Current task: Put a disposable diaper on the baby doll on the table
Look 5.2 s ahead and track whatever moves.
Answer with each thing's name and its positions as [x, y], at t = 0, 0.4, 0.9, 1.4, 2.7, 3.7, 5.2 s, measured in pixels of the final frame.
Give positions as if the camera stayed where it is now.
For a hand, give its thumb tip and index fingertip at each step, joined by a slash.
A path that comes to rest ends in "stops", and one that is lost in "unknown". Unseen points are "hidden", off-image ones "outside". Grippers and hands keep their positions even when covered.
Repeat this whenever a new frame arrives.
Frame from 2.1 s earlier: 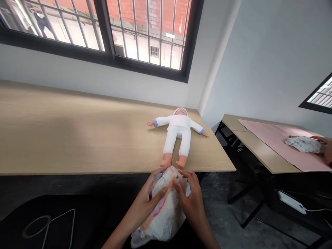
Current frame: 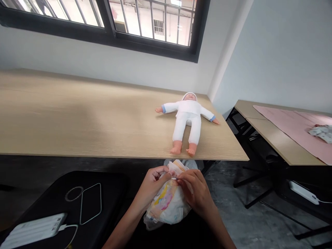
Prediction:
white disposable diaper: [168, 197] [169, 200] [171, 200] [169, 203] [169, 206] [173, 204] [172, 202]
left hand: [177, 174]/[172, 180] [178, 174]/[173, 184] [181, 178]/[178, 188] [179, 177]/[176, 187] [182, 178]/[178, 191] [183, 185]/[179, 192] [180, 178]/[177, 185]
right hand: [181, 183]/[178, 180] [181, 184]/[177, 180] [182, 186]/[181, 186] [184, 185]/[179, 188] [184, 188]/[181, 190] [185, 186]/[184, 189] [184, 184]/[181, 187]

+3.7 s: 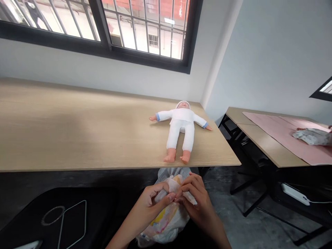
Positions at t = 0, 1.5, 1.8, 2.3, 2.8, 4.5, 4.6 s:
white disposable diaper: [166, 216] [166, 214] [172, 204] [178, 202] [183, 191] hidden [210, 131]
baby doll in white outfit: [182, 122] [182, 122] [182, 122] [182, 122] [182, 122] hidden [173, 111]
left hand: [176, 194]/[173, 202] [174, 187]/[170, 195] [179, 190]/[179, 180] [178, 193]/[181, 179] [177, 198]/[166, 200] unknown
right hand: [179, 195]/[178, 199] [177, 193]/[175, 196] [184, 184]/[185, 185] [177, 196]/[174, 186] [192, 195]/[189, 189] unknown

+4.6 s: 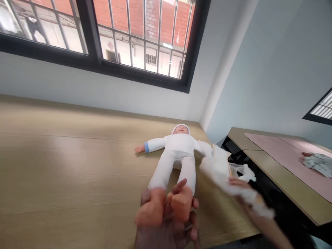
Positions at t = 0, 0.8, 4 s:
white disposable diaper: [228, 176] [189, 193] [181, 183]
baby doll in white outfit: [178, 154] [196, 141] [182, 144]
left hand: [151, 188]/[187, 185] [200, 124]/[212, 123] [184, 112]/[209, 123]
right hand: [240, 192]/[235, 187] [201, 219]/[194, 204] [185, 174]/[183, 160]

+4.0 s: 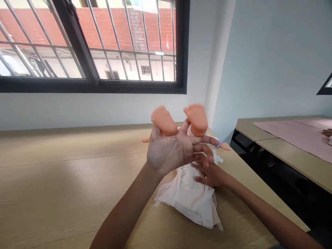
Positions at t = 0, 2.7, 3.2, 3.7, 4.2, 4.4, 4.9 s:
baby doll in white outfit: [184, 149] [193, 157] stops
left hand: [175, 115]/[206, 121] [199, 242]/[216, 217] [185, 166]/[185, 168] [190, 149]/[190, 154] [192, 146]/[191, 138] [191, 153]/[192, 143] [190, 165]/[194, 171]
right hand: [195, 178]/[192, 164] [208, 173]/[200, 170] [202, 155]/[200, 151] [201, 150]/[198, 151] [192, 145]/[190, 137] [193, 157]/[191, 141] [203, 182]/[190, 168]

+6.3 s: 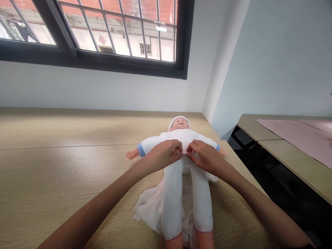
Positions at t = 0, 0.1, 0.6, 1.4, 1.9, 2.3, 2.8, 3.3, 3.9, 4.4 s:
left hand: [181, 154]/[179, 158] [181, 154]/[178, 158] [181, 148]/[177, 152] [182, 145]/[178, 149] [184, 154]/[181, 153] [179, 148]/[178, 150] [181, 161]/[182, 165] [182, 160]/[188, 168] [182, 169]/[185, 176] [180, 155]/[183, 159]
right hand: [188, 155]/[189, 156] [189, 153]/[190, 155] [189, 147]/[189, 148] [188, 146]/[188, 146] [185, 152]/[187, 153] [194, 144]/[195, 145] [192, 160]/[190, 164] [191, 155]/[190, 156] [190, 156]/[189, 158] [193, 145]/[192, 146]

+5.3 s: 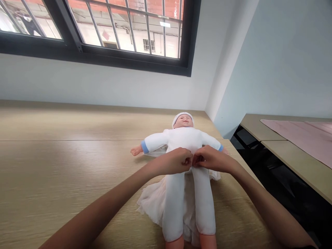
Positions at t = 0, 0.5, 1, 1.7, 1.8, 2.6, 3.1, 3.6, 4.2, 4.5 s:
right hand: [199, 164]/[194, 169] [194, 148]/[191, 146] [194, 158]/[188, 161] [193, 150]/[197, 150] [191, 152]/[196, 151] [194, 168]/[197, 157] [192, 163]/[196, 158] [191, 163]/[196, 158] [195, 164]/[197, 159] [198, 161]/[198, 158]

